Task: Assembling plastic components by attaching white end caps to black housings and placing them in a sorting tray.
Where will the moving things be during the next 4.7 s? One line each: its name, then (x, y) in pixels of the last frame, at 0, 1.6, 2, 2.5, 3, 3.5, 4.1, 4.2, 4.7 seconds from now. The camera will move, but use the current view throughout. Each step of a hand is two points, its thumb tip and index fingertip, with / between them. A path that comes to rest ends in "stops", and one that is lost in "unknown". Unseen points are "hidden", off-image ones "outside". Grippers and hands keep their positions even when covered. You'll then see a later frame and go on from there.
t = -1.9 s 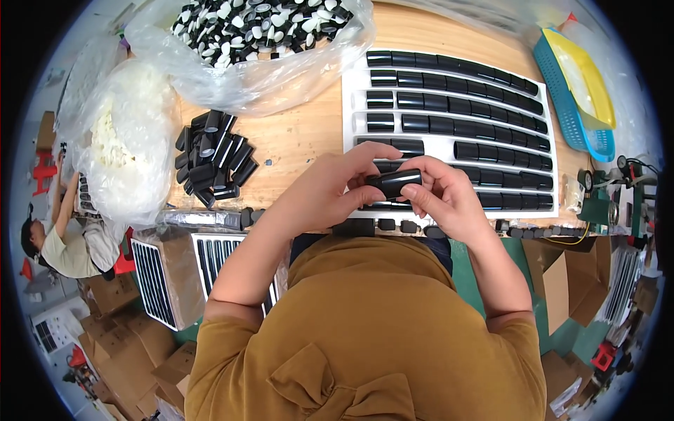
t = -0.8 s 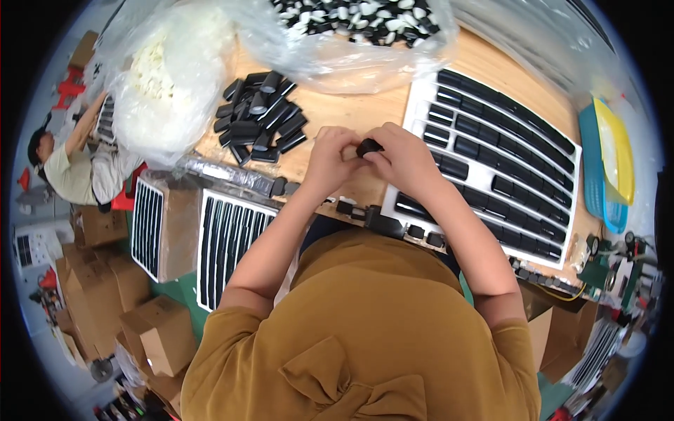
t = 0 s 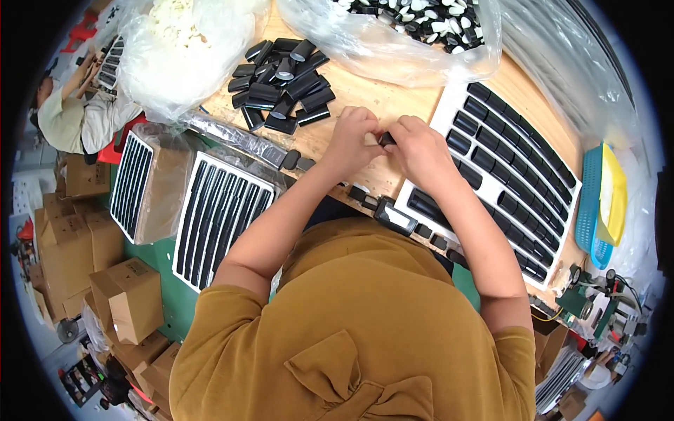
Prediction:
black plastic housing: (386, 139) (273, 71) hidden hidden hidden hidden hidden hidden hidden
black plastic housing: (509, 203) (514, 203) (512, 203) (511, 204) (512, 203) (459, 151) (388, 140) stops
white and black end cap: hidden hidden hidden hidden (393, 33) (382, 142) hidden hidden hidden
left hand: (384, 150)/(380, 136) (275, 80)/(269, 62) (365, 17)/(367, 15) (389, 42)/(391, 33) (387, 38)/(391, 22) (382, 150)/(380, 135) (381, 151)/(377, 136) (382, 152)/(378, 136) (382, 148)/(387, 127)
right hand: (393, 148)/(395, 135) (508, 205)/(516, 196) (507, 211)/(516, 199) (507, 212)/(516, 197) (507, 212)/(518, 199) (456, 161)/(465, 146) (390, 149)/(394, 135) stops

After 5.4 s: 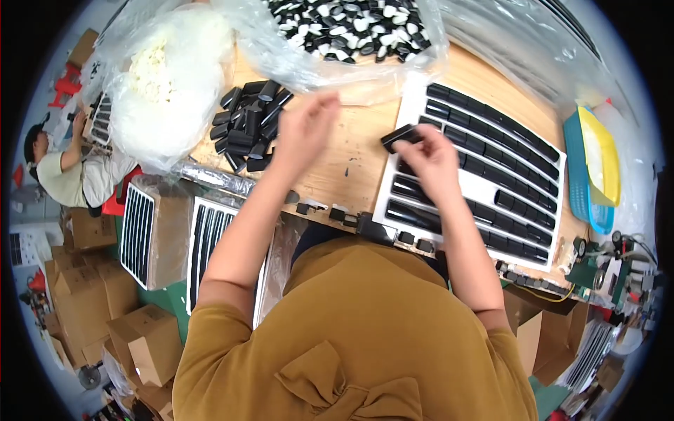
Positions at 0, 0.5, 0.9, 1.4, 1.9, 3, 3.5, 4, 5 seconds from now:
black plastic housing: (400, 138) (479, 171) (486, 183) (469, 181) stops
black plastic housing: (507, 200) (507, 200) (507, 200) (507, 200) (507, 200) (505, 202) (445, 182) (362, 163) hidden
white and black end cap: hidden hidden (334, 62) (391, 144) (409, 155) (421, 157) (418, 169) hidden hidden
left hand: (334, 109)/(336, 97) (341, 64)/(339, 57) (333, 55)/(334, 57) (379, 145)/(391, 133) (400, 159)/(405, 146) (411, 164)/(414, 149) (406, 177)/(410, 155) (353, 173)/(351, 158) (356, 123)/(366, 113)
right hand: (400, 146)/(406, 132) (486, 171)/(490, 170) (486, 182)/(498, 185) (472, 181)/(484, 187) (508, 203)/(516, 201) (504, 211)/(512, 197) (447, 188)/(449, 176) (365, 171)/(363, 155) (352, 175)/(345, 165)

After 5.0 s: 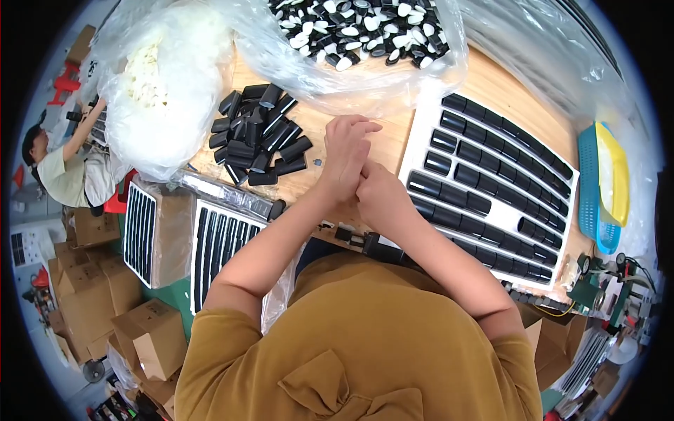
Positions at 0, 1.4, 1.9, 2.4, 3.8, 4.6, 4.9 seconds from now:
black plastic housing: (529, 227) hidden (526, 226) (531, 225) hidden (521, 216) (520, 222)
white and black end cap: hidden (395, 142) (406, 169) (386, 165) hidden hidden hidden
white and black end cap: hidden hidden hidden hidden hidden (334, 49) (386, 103)
left hand: (368, 141)/(379, 128) (390, 144)/(386, 127) (401, 176)/(402, 157) (380, 179)/(379, 163) (387, 122)/(391, 113) (335, 59)/(326, 47) (393, 116)/(384, 98)
right hand: (361, 192)/(355, 181) (514, 222)/(523, 221) (521, 225)/(536, 231) (522, 220)/(544, 222) (370, 184)/(368, 181) (518, 216)/(530, 219) (519, 219)/(531, 228)

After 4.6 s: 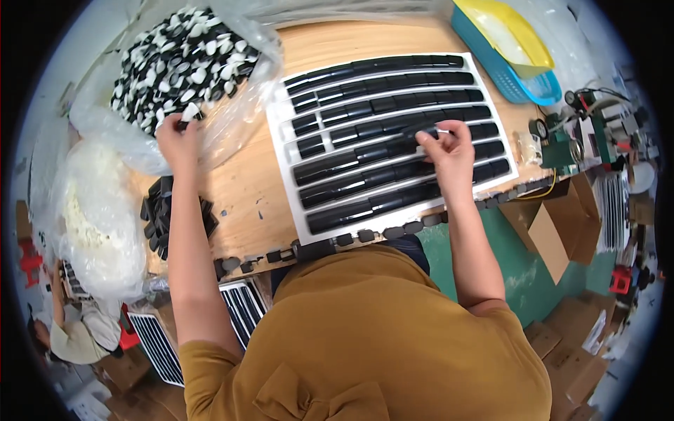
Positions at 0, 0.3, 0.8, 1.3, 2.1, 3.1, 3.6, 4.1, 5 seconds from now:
black plastic housing: hidden hidden (460, 134) (458, 129) (254, 194) (263, 168) (459, 136) (452, 137) (452, 137)
white and black end cap: (186, 117) (230, 135) (265, 168) (250, 187) hidden hidden hidden hidden hidden
left hand: (192, 124)/(181, 119) (241, 141)/(227, 132) (274, 177)/(263, 165) (259, 194)/(251, 181) (261, 203)/(247, 194) (193, 124)/(192, 121) (193, 113)/(191, 118) (214, 100)/(201, 115) (210, 106)/(202, 111)
right hand: (420, 136)/(437, 130) (431, 136)/(450, 136) (460, 134)/(475, 130) (449, 128)/(467, 123) (258, 200)/(242, 191) (273, 175)/(265, 162) (462, 134)/(475, 136) (466, 138)/(469, 136) (469, 132)/(486, 134)

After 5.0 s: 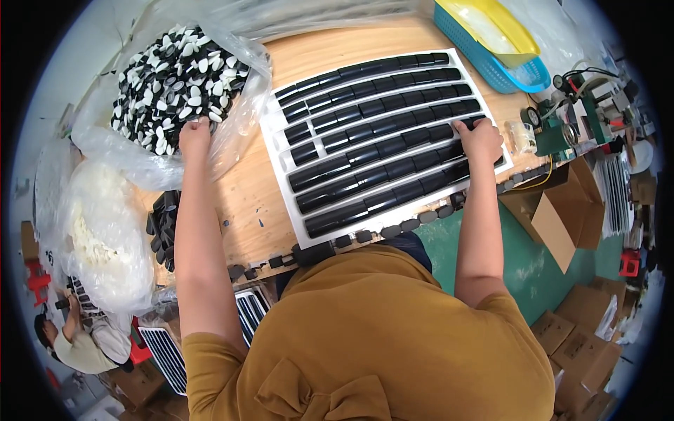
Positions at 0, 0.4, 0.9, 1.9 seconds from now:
black plastic housing: (468, 125) (467, 123) (475, 120) (257, 203)
white and black end cap: hidden (186, 130) (255, 201) hidden
left hand: (206, 123)/(199, 128) (198, 134)/(190, 137) (261, 205)/(251, 197) (265, 208)/(252, 199)
right hand: (459, 126)/(477, 127) (458, 125)/(479, 123) (462, 122)/(485, 118) (262, 206)/(249, 200)

